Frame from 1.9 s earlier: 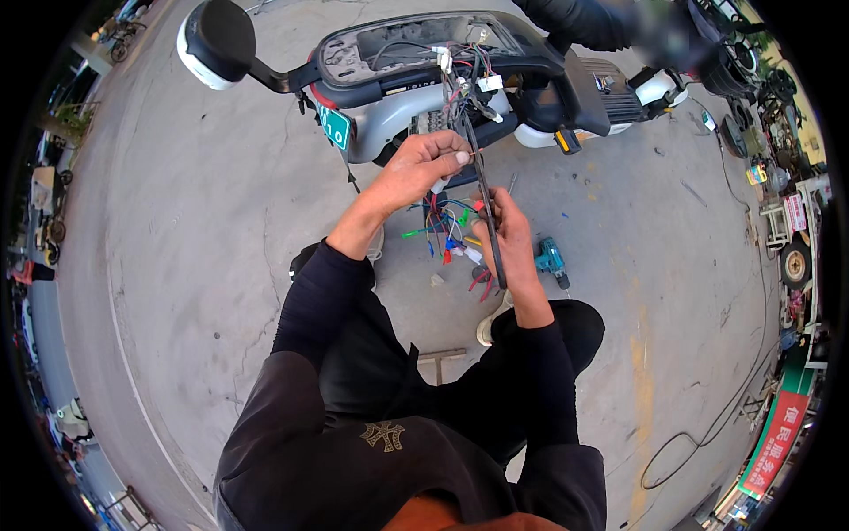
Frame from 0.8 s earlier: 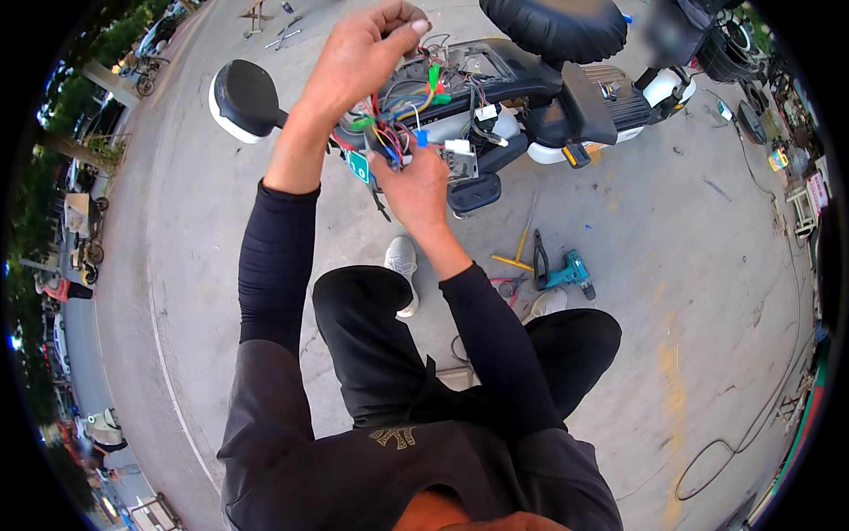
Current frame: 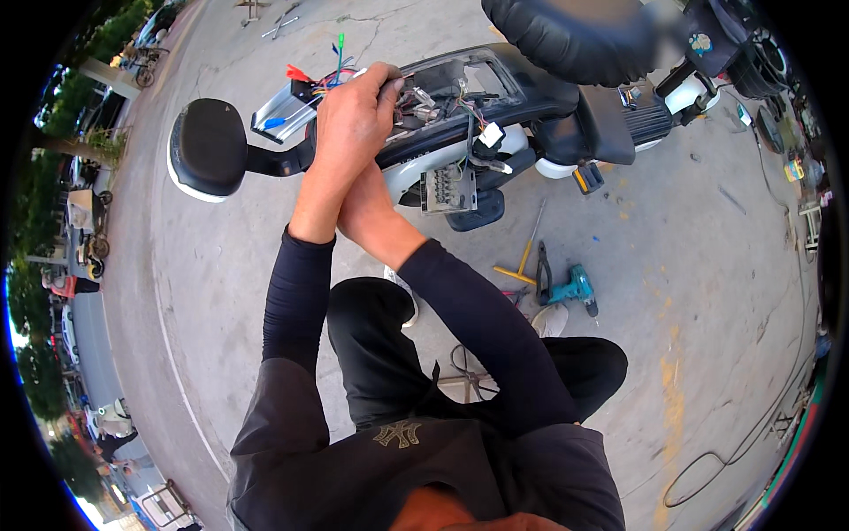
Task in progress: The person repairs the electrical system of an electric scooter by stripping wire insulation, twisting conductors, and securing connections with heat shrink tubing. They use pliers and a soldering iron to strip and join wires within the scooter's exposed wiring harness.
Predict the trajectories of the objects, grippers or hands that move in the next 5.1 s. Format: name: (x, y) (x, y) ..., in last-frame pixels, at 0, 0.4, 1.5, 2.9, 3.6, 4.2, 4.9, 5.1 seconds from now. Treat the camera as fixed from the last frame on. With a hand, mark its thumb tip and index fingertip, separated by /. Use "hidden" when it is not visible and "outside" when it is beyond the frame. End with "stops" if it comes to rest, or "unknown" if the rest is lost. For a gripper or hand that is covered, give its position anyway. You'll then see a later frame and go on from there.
silver controller with colorful wires: (285, 114) (285, 127) (324, 124) stops
left hand: (398, 82)/(392, 78) (404, 96)/(402, 86) (481, 189)/(484, 179) (467, 99)/(463, 97) (461, 97)/(459, 92) (466, 101)/(465, 98) (476, 102)/(469, 100) (478, 103)/(474, 100)
right hand: (317, 180)/(321, 154) (502, 100)/(504, 93) (467, 114)/(481, 105) (482, 100)/(484, 97) (475, 102)/(484, 97) (474, 104)/(484, 94) (482, 113)/(484, 103) (498, 116)/(491, 100)

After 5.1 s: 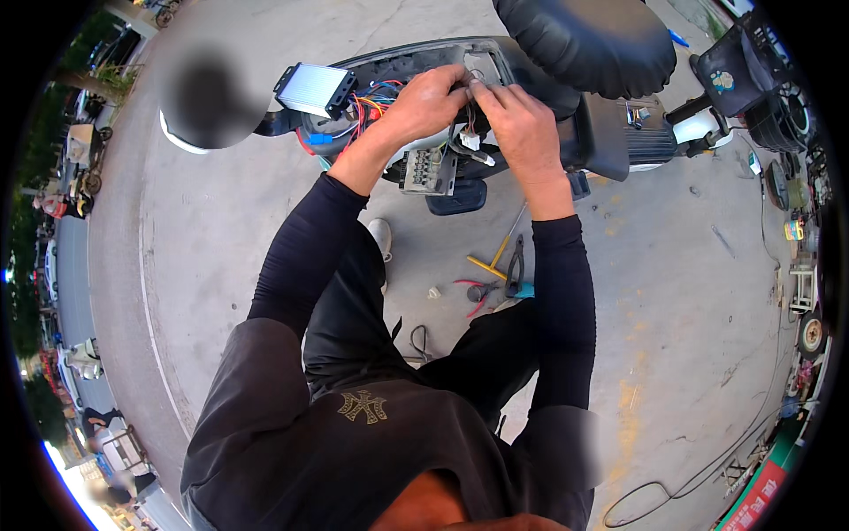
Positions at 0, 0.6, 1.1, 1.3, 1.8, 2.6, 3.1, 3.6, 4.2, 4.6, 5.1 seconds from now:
left hand: (470, 91)/(468, 88) (477, 95)/(481, 92) (482, 99)/(490, 93) (485, 99)/(492, 91) (484, 101)/(492, 94) (481, 103)/(489, 94) (482, 104)/(493, 98) (482, 106)/(493, 97) (480, 104)/(489, 95) (490, 92)/(483, 92) (456, 69)/(451, 68)
right hand: (486, 106)/(482, 90) (489, 97)/(497, 100) (509, 107)/(503, 87) (500, 101)/(497, 88) (503, 107)/(498, 94) (517, 102)/(526, 98) (516, 100)/(524, 93) (509, 99)/(518, 98) (510, 100)/(516, 90) (499, 107)/(519, 98) (566, 203)/(575, 202)

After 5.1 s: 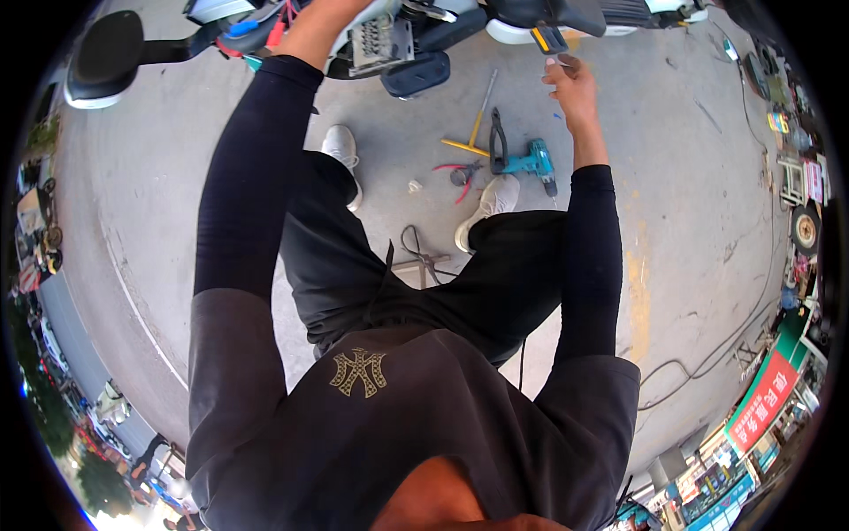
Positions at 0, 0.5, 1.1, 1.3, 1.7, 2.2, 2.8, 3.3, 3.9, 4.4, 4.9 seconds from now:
dusty gray controller with screw terminals: (379, 44) (379, 44) (379, 44) (379, 44) (379, 44) (396, 40) (407, 69) (416, 68) (434, 57) (411, 66) (407, 63)
red-handled cutting pliers: (462, 177) (462, 177) (469, 170) (472, 155) (413, 87) (436, 71) (483, 91) (488, 58) (372, 136) (509, 110) (488, 62)
left hand: outside (468, 6)/outside (423, 160)/(423, 143) (464, 150)/(447, 126) (463, 94)/(475, 86) (370, 41)/(375, 45) (390, 69)/(402, 69) (413, 71)/(422, 67) (441, 62)/(438, 53) (406, 67)/(404, 67) (401, 67)/(399, 62)
right hand: (551, 63)/(559, 63) (505, 192)/(507, 193) (471, 190)/(476, 195) (485, 171)/(486, 170) (458, 116)/(467, 109) (460, 93)/(464, 80) (502, 78)/(486, 99) (497, 74)/(502, 70) (404, 115)/(417, 106) (540, 97)/(529, 88) (503, 104)/(513, 77)

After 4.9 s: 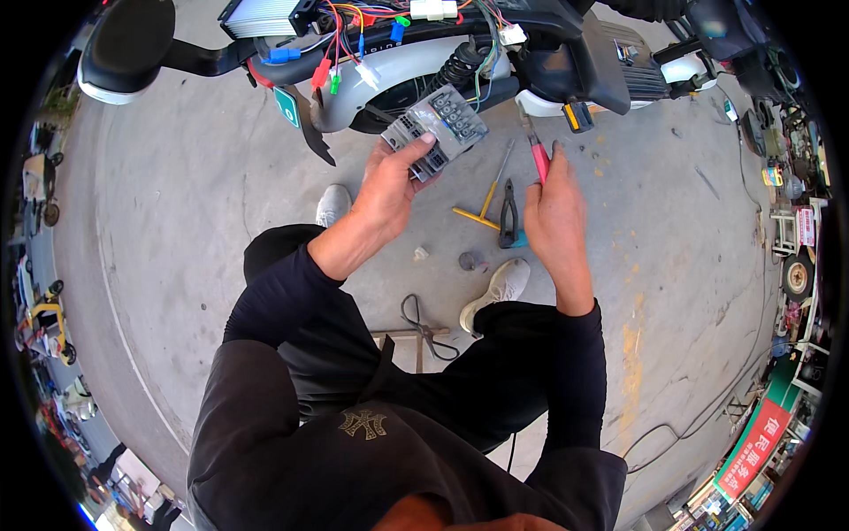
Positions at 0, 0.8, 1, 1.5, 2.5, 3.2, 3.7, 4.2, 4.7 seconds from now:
red-handled cutting pliers: (536, 147) (500, 146) (501, 147) (509, 147) (495, 138) (497, 139) (498, 137) (496, 139) (495, 144)
left hand: (428, 134)/(423, 128) (429, 134)/(415, 119) (428, 135)/(412, 116) (420, 132)/(407, 118) (418, 135)/(414, 132) (417, 135)/(422, 132) (416, 136)/(426, 135) (418, 137)/(419, 133) (418, 135)/(416, 133)
right hand: (529, 185)/(540, 155) (516, 175)/(520, 150) (507, 171)/(518, 160) (513, 161)/(529, 163) (513, 160)/(512, 138) (519, 158)/(510, 135) (517, 156)/(513, 139) (504, 154)/(512, 143) (500, 157)/(515, 155)

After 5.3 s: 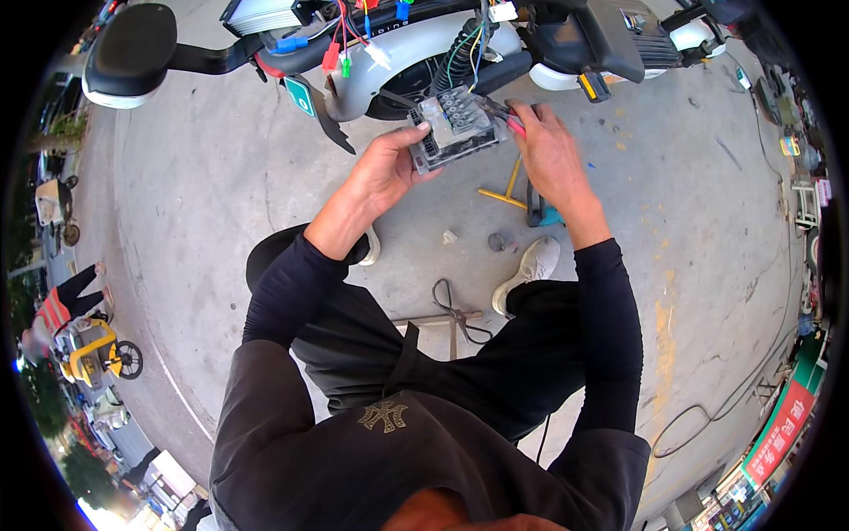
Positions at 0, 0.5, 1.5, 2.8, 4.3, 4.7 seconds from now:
large black metal scissors: (458, 315) (458, 315) (458, 315) (458, 315) (334, 193) (400, 198)
dusty gray controller with screw terminals: (452, 129) (443, 124) (440, 119) (447, 164) stops
red-handled cutting pliers: (509, 119) (514, 123) (503, 122) (510, 209) (505, 184) (505, 184)
left hand: (423, 123)/(438, 125) (426, 124)/(429, 120) (436, 130)/(423, 114) (418, 281)/(411, 273) (310, 222)/(338, 209) (314, 239)/(360, 230)
right hand: (517, 131)/(513, 107) (531, 137)/(530, 120) (505, 132)/(520, 128) (490, 239)/(497, 233) (477, 132)/(482, 133) (531, 166)/(554, 167)

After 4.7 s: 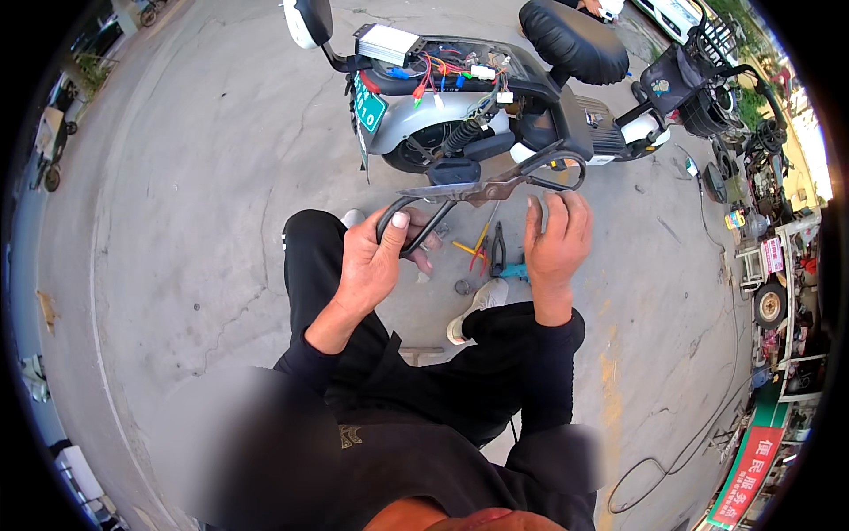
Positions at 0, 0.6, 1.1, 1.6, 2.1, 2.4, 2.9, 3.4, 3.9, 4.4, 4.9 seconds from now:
large black metal scissors: (480, 191) (575, 167) (594, 156) (561, 165) (556, 142) (540, 119) (537, 136) (537, 130) (550, 126) (520, 135) (520, 138)
left hand: (406, 211)/(427, 223) (545, 193)/(542, 170) (517, 178)/(534, 139) (481, 122)/(495, 113) (513, 123)/(521, 112) (499, 128)/(513, 118) (504, 136)/(514, 126) (504, 136)/(513, 130) (509, 118)/(508, 116) stops
right hand: (535, 199)/(552, 196) (546, 185)/(538, 173) (571, 154)/(565, 161) (550, 173)/(564, 173) (530, 151)/(543, 134) (518, 124)/(534, 110) (528, 133)/(536, 116) (529, 134)/(536, 116) (531, 136)/(542, 117) (516, 149)/(529, 128) (517, 149)/(529, 130)

